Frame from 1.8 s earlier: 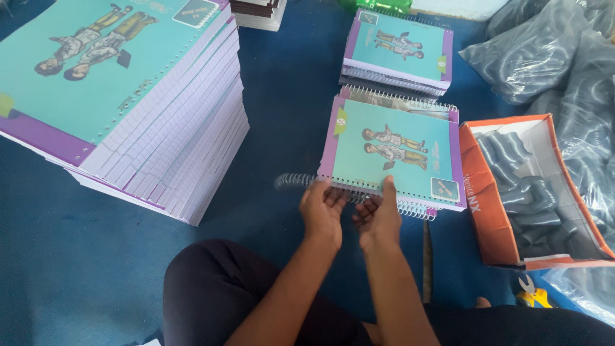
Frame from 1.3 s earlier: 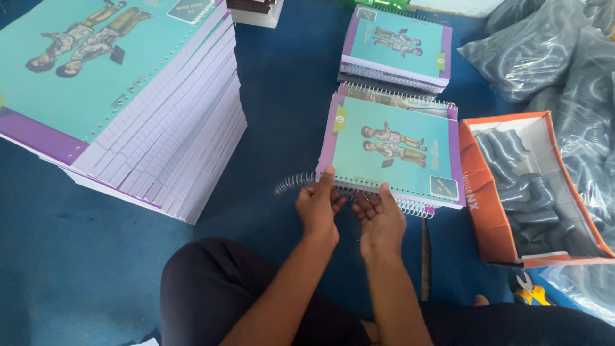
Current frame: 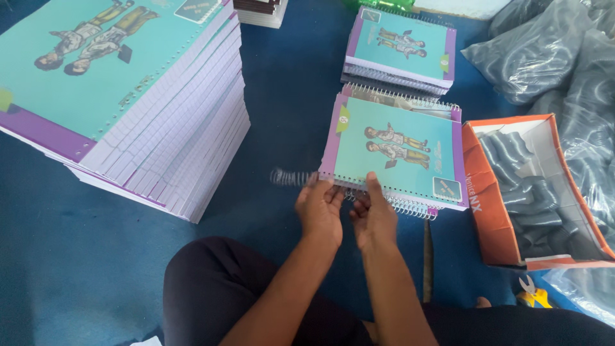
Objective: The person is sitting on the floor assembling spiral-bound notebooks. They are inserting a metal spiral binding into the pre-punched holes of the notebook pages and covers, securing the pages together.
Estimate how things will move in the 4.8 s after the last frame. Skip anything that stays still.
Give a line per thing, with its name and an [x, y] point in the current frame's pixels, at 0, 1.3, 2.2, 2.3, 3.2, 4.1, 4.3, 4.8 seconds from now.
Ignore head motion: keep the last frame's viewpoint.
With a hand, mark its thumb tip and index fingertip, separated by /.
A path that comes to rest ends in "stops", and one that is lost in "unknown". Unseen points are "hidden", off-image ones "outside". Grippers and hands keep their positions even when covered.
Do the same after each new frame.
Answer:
left hand: [328, 179]/[323, 170] [348, 173]/[340, 181] [330, 171]/[324, 183] [330, 168]/[325, 182] [338, 170]/[334, 182] [334, 167]/[332, 182] [330, 170]/[337, 172] [331, 181]/[334, 174]
right hand: [372, 177]/[365, 187] [395, 183]/[376, 183] [379, 188]/[375, 182] [370, 194]/[375, 183] [368, 187]/[371, 178] [404, 187]/[379, 183] [402, 187]/[385, 185] [402, 184]/[384, 189]

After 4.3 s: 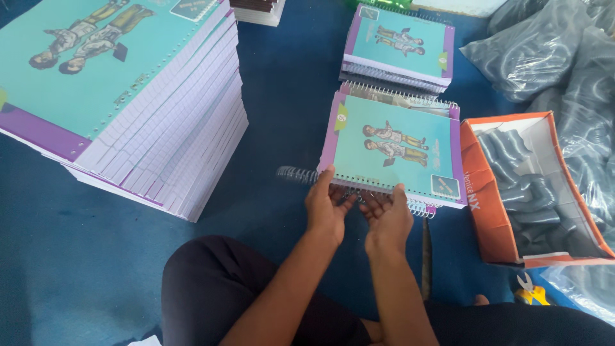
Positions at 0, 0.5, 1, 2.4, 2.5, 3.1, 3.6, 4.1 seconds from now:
left hand: [329, 169]/[336, 171] [330, 180]/[334, 173] [336, 180]/[332, 174] [325, 168]/[333, 173] [321, 173]/[324, 172] [327, 165]/[322, 176] [333, 180]/[332, 174] [337, 168]/[339, 180]
right hand: [401, 186]/[384, 184] [401, 183]/[383, 188] [403, 178]/[378, 196] [371, 187]/[376, 183] [374, 185]/[375, 186] [371, 189]/[372, 180] [375, 174]/[368, 187] [384, 188]/[378, 185]

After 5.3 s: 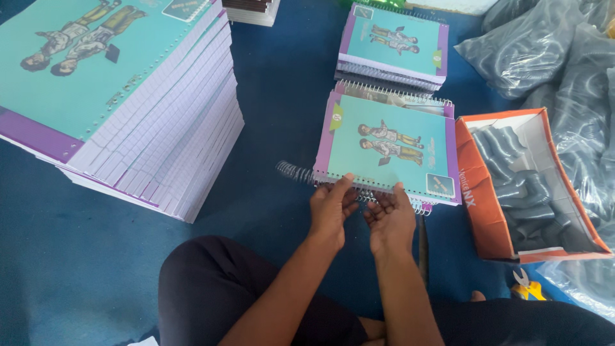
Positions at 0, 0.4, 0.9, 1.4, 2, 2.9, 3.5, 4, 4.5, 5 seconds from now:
left hand: [348, 177]/[347, 181] [348, 176]/[346, 177] [337, 170]/[344, 175] [327, 170]/[328, 181] [320, 171]/[328, 170] [340, 174]/[340, 173] [347, 173]/[339, 184] [337, 174]/[336, 177] [327, 171]/[326, 180] [320, 177]/[319, 174]
right hand: [401, 184]/[385, 190] [408, 171]/[379, 187] [383, 186]/[382, 186] [404, 178]/[382, 180] [371, 182]/[366, 187] [367, 184]/[365, 187] [405, 190]/[387, 189] [407, 181]/[386, 196] [407, 181]/[388, 181] [381, 183]/[376, 190]

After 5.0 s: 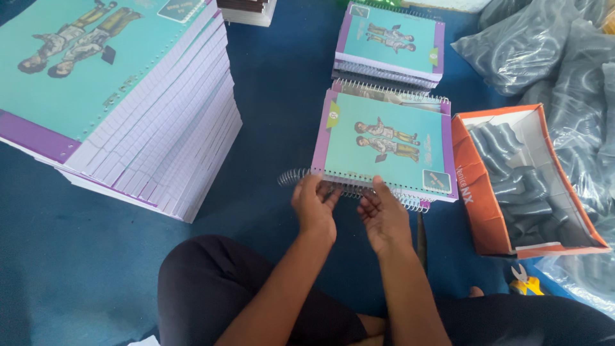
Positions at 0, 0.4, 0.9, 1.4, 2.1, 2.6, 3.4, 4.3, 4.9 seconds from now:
left hand: [316, 175]/[316, 172] [321, 172]/[316, 176] [315, 170]/[318, 168] [322, 166]/[321, 177] [338, 171]/[330, 181] [337, 172]/[330, 183] [325, 173]/[322, 176] stops
right hand: [377, 180]/[373, 187] [386, 173]/[366, 179] [369, 178]/[366, 185] [366, 183]/[361, 175] [383, 180]/[365, 184] [407, 188]/[389, 192] [406, 166]/[393, 184] [406, 181]/[390, 193] [410, 182]/[396, 190]

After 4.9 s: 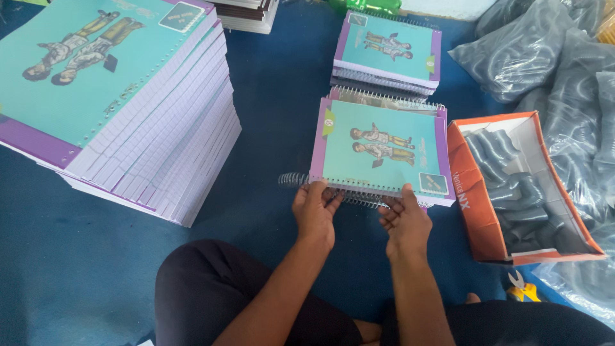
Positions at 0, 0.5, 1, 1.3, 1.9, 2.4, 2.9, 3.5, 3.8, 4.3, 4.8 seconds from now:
left hand: [324, 181]/[321, 180] [323, 180]/[321, 181] [321, 175]/[319, 186] [314, 173]/[325, 180] [319, 174]/[318, 186] [318, 182]/[318, 176] [321, 174]/[322, 187] [336, 179]/[331, 185] [333, 179]/[329, 186] [329, 181]/[327, 189] [318, 183]/[319, 181]
right hand: [408, 187]/[393, 195] [404, 182]/[389, 201] [384, 193]/[378, 186] [365, 192]/[371, 184] [369, 185]/[366, 183] [366, 183]/[360, 191] [365, 195]/[363, 191] [397, 190]/[382, 190] [411, 193]/[395, 193] [412, 181]/[388, 188] [382, 198]/[383, 190]

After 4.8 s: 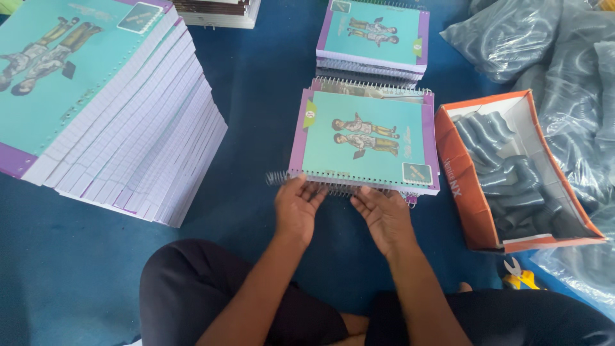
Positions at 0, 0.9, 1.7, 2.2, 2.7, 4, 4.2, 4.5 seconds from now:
left hand: [301, 176]/[303, 174] [295, 173]/[300, 174] [300, 169]/[305, 180] [321, 180]/[318, 177] [307, 173]/[316, 176] [295, 171]/[298, 173] [296, 171]/[299, 173] [300, 176]/[299, 173]
right hand: [367, 187]/[369, 179] [360, 187]/[361, 178] [358, 191]/[362, 182] [364, 181]/[358, 191] [371, 184]/[366, 191] [403, 174]/[388, 184] [400, 180]/[387, 189] [396, 172]/[384, 192]

